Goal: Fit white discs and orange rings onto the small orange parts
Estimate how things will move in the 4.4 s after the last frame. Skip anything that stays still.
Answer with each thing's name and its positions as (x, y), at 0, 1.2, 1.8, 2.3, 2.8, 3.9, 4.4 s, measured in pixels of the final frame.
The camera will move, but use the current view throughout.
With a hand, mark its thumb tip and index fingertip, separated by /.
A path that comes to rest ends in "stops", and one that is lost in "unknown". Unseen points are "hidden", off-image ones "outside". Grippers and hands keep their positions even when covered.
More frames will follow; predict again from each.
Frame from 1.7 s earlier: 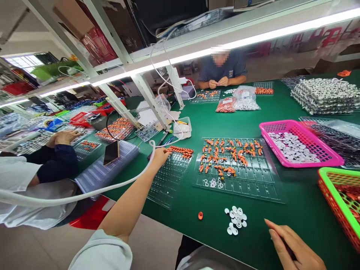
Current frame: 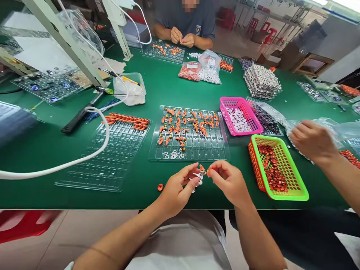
small curved orange part: (210, 173) (240, 192) (225, 196) (217, 190) (217, 190) (211, 196) (208, 200)
small white disc: hidden (228, 188) (223, 183) (220, 180) stops
left hand: (198, 178)/(200, 165) (228, 187)/(230, 184) (215, 201)/(232, 199) (212, 191)/(216, 186) (209, 191)/(213, 185) (207, 192)/(208, 199) (203, 193)/(205, 199)
right hand: (210, 169)/(210, 172) (238, 196)/(243, 194) (235, 212)/(235, 190) (216, 195)/(216, 186) (216, 191)/(216, 192) (212, 194)/(214, 200) (210, 198)/(212, 205)

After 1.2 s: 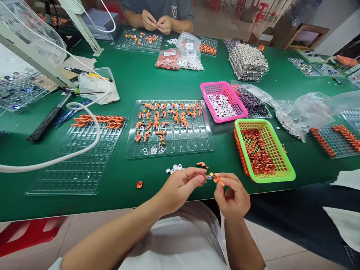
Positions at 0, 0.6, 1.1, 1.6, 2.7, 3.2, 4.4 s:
small curved orange part: (218, 180) (196, 186) (193, 180) (194, 180) (188, 187) (185, 192) (195, 190)
small white disc: (209, 177) (204, 173) (201, 170) stops
left hand: (204, 177)/(209, 173) (187, 193)/(200, 189) (187, 183)/(192, 177) (185, 183)/(190, 176) (182, 184)/(184, 191) (179, 185)/(181, 191) (167, 172)/(171, 167)
right hand: (217, 184)/(220, 181) (206, 202)/(206, 178) (194, 185)/(190, 177) (194, 182)/(192, 183) (191, 186)/(192, 191) (186, 190)/(190, 196) (197, 187)/(198, 192)

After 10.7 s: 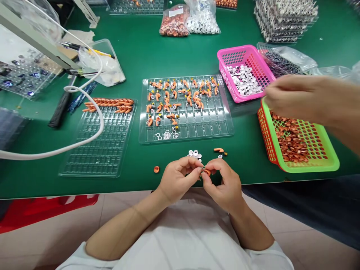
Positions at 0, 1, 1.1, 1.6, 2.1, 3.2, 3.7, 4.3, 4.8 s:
small curved orange part: (206, 172) (206, 171) (206, 171) (206, 180) (206, 181) (202, 183) (201, 174) (203, 169) (221, 168)
small white disc: (202, 170) (204, 170) (203, 171) (203, 173) (202, 175) (199, 176) (200, 167) (202, 168) (220, 167)
left hand: (204, 170)/(203, 168) (205, 174)/(208, 169) (205, 174)/(208, 168) (203, 176)/(207, 172) (203, 175)/(205, 172) (204, 176)/(201, 175) (200, 171)/(201, 166) (201, 169)/(194, 166) (168, 174)/(172, 167)
right hand: (206, 173)/(206, 173) (209, 170)/(208, 173) (209, 170)/(208, 173) (209, 172)/(207, 180) (206, 173)/(204, 180) (204, 173)/(199, 176) (205, 170)/(201, 163) (206, 170)/(202, 166) (220, 170)/(220, 170)

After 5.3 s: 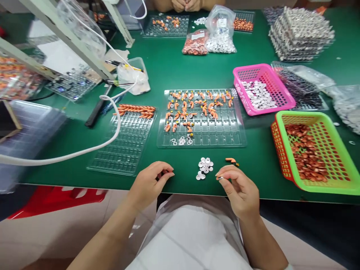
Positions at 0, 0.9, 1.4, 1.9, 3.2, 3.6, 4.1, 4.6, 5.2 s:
small curved orange part: (220, 178) (219, 182) (223, 174) (241, 173) (221, 181) (217, 178) stops
orange ring: hidden (220, 170) (223, 164) (223, 164) (212, 171) (211, 174) hidden hidden hidden
small white disc: (220, 178) (219, 182) (223, 174) (243, 171) (221, 181) (217, 177) stops
left hand: (172, 172)/(174, 173) (217, 170)/(221, 170) (215, 171)/(221, 170) (220, 165)/(224, 162) (215, 174)/(220, 171) (213, 179)/(219, 174) (211, 179)/(219, 174) stops
right hand: (223, 179)/(221, 181) (222, 186)/(220, 184) (227, 175)/(223, 174) (246, 173)/(245, 173) (225, 184)/(223, 182) (220, 178)/(219, 180) stops

